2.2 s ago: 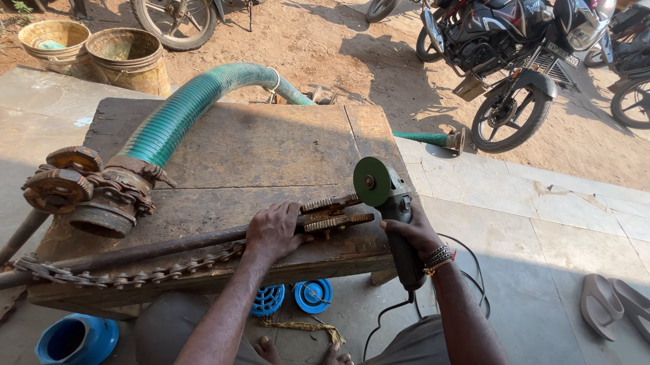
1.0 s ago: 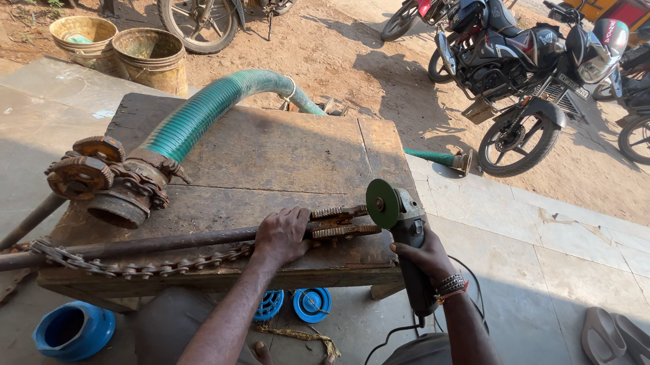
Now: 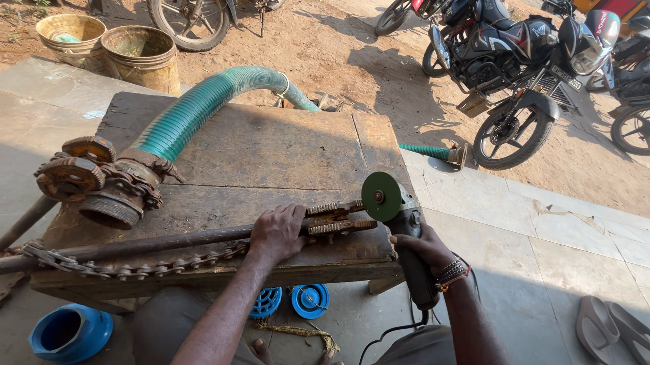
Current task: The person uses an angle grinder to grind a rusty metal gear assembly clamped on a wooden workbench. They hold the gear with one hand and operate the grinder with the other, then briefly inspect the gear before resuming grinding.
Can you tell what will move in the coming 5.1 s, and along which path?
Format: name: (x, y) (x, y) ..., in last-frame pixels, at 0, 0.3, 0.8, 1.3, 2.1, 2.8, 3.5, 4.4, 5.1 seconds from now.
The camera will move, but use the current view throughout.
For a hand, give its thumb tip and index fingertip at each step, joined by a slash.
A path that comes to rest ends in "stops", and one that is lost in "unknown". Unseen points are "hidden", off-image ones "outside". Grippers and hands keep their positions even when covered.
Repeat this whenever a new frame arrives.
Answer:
angle grinder with green disc: (405, 231) (396, 218) (405, 236) (400, 230) (399, 225) (405, 229) (399, 223) (405, 230) (400, 221)
left hand: (302, 237)/(295, 213) (303, 237)/(294, 212) (302, 239)/(295, 213) (305, 239)/(294, 215) (305, 240)/(295, 215) (304, 238)/(293, 215) (307, 240)/(295, 212) (315, 248)/(294, 214) (317, 249)/(294, 213)
right hand: (392, 238)/(397, 227) (385, 226)/(392, 213) (393, 243)/(400, 227) (389, 238)/(395, 226) (389, 234)/(396, 221) (392, 237)/(399, 223) (394, 229)/(394, 224) (393, 236)/(400, 222) (388, 230)/(395, 216)

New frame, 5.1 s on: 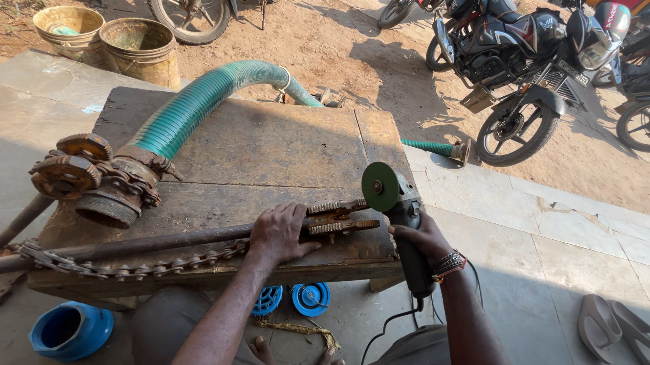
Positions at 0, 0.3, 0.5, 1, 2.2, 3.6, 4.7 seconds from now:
angle grinder with green disc: (404, 221) (407, 230) (406, 230) (405, 235) (399, 219) (400, 219) (409, 234)
right hand: (392, 231)/(399, 215) (394, 237)/(401, 221) (393, 237)/(399, 224) (395, 242)/(398, 229) (389, 229)/(398, 212) (391, 227)/(395, 219) (400, 241)/(403, 224)

